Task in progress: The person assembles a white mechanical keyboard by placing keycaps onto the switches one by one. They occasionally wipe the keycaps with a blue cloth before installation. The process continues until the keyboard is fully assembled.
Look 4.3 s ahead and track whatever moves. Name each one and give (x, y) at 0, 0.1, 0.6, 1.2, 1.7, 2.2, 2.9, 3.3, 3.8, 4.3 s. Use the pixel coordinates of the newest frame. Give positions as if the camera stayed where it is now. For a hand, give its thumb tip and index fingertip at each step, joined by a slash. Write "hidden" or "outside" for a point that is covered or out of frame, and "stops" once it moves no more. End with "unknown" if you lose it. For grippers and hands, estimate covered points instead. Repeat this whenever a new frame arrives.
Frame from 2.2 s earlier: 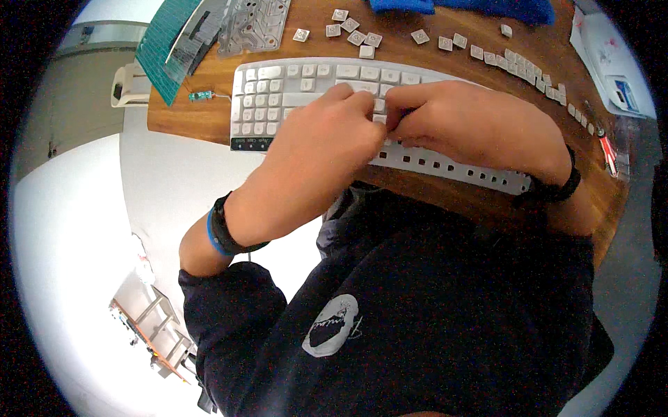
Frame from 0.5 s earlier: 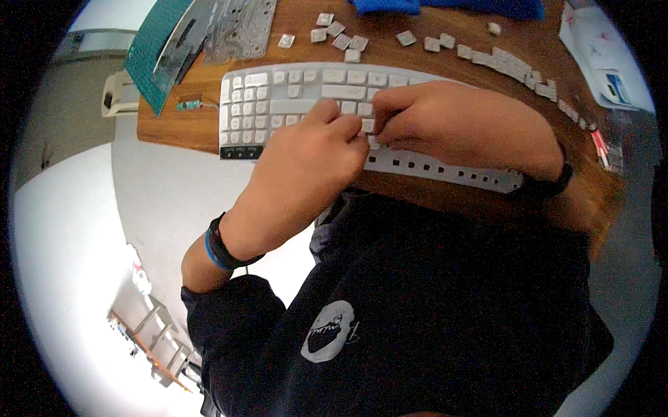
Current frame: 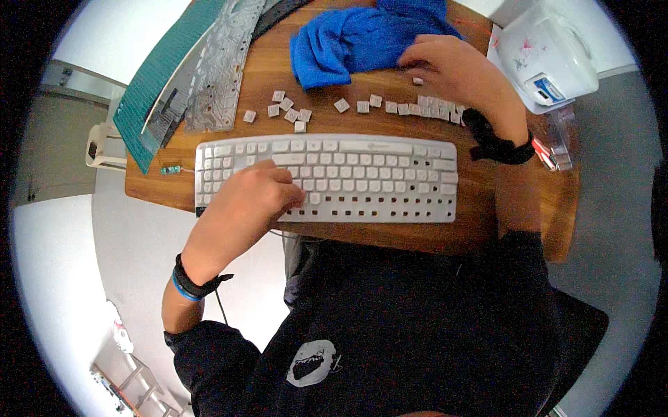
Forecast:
blue cloth: (365, 40) (365, 40) (378, 34) (380, 42) (381, 48) (385, 30) (386, 15) (401, 27) (406, 47) (373, 51)
white keycap: (419, 80) (419, 80) (414, 59) (410, 58) hidden hidden (392, 45) (426, 62) (413, 156) (412, 165)
left hand: (287, 203)/(294, 199) (288, 193)/(297, 187) (343, 73)/(361, 54) (345, 67)/(348, 57) (357, 56)/(348, 54) (365, 48)/(357, 54) (369, 42)/(363, 49) (365, 46)/(359, 53) (357, 64)/(352, 65) (353, 190)/(383, 150)
right hand: (409, 78)/(406, 66) (423, 76)/(420, 67) (416, 66)/(411, 52) (417, 63)/(411, 53) (400, 47)/(394, 41) (405, 46)/(402, 41) (402, 47)/(397, 37) (436, 67)/(429, 55) (422, 162)/(416, 149) (422, 171)/(417, 160)

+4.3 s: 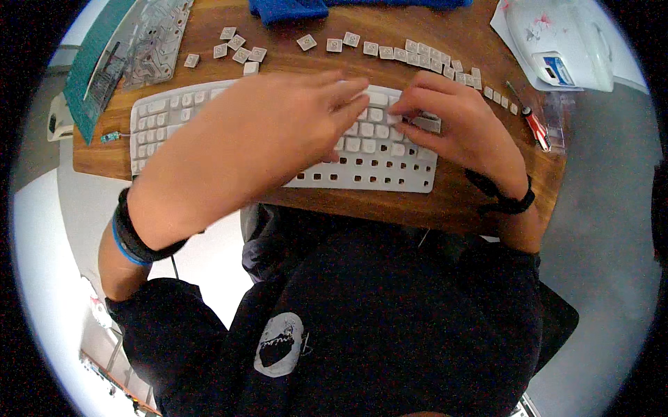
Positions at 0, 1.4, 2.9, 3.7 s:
left hand: (316, 143)/(359, 97) (333, 125)/(359, 98) (310, 142)/(356, 116) (353, 108)/(372, 86)
right hand: (404, 127)/(400, 113) (416, 129)/(407, 119) (437, 48)/(427, 36) (418, 17)/(411, 12)

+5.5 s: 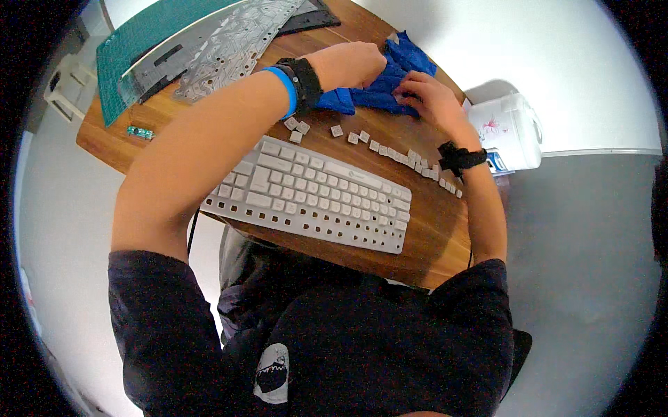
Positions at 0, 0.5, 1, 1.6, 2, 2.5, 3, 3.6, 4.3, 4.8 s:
blue cloth: (382, 81) (384, 82) (381, 79) (393, 80) (395, 82) (397, 89) (394, 112) stops
white keycap: (398, 98) hidden hidden (391, 103) (391, 100) (396, 103) (393, 115) (352, 183) (341, 191) (342, 191)
white keycap: hidden (359, 85) (361, 86) (362, 87) (359, 91) (353, 96) (346, 104) (316, 180) (312, 198) (302, 182)
left hand: (364, 78)/(361, 78) (359, 81)/(358, 81) (354, 82)/(357, 84) (358, 87)/(369, 87) (354, 90)/(358, 91) (367, 91)/(364, 91) (347, 105)/(358, 101) (309, 190)/(322, 173) (300, 209)/(316, 193) (291, 191)/(307, 173)
right hand: (402, 97)/(401, 90) (408, 98)/(407, 90) (398, 104)/(396, 99) (391, 100)/(394, 96) (392, 100)/(394, 96) (395, 100)/(400, 100) (394, 119)/(393, 114) (355, 194)/(352, 178) (348, 201)/(342, 183) (345, 200)/(339, 189)

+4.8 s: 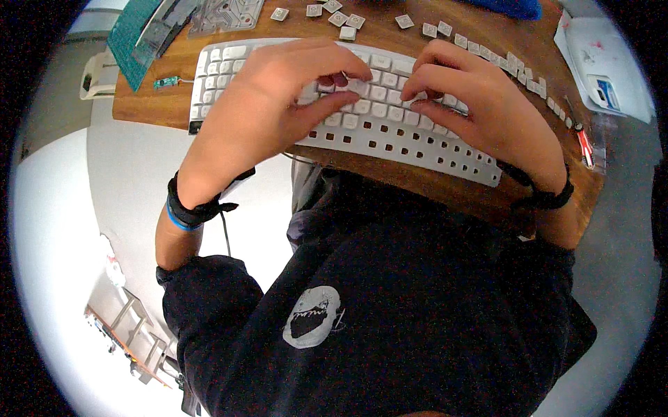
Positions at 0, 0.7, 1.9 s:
white keycap: (358, 88) (367, 122) (377, 127)
left hand: (345, 100)/(362, 75) (353, 130)/(368, 112) (366, 139)/(376, 120)

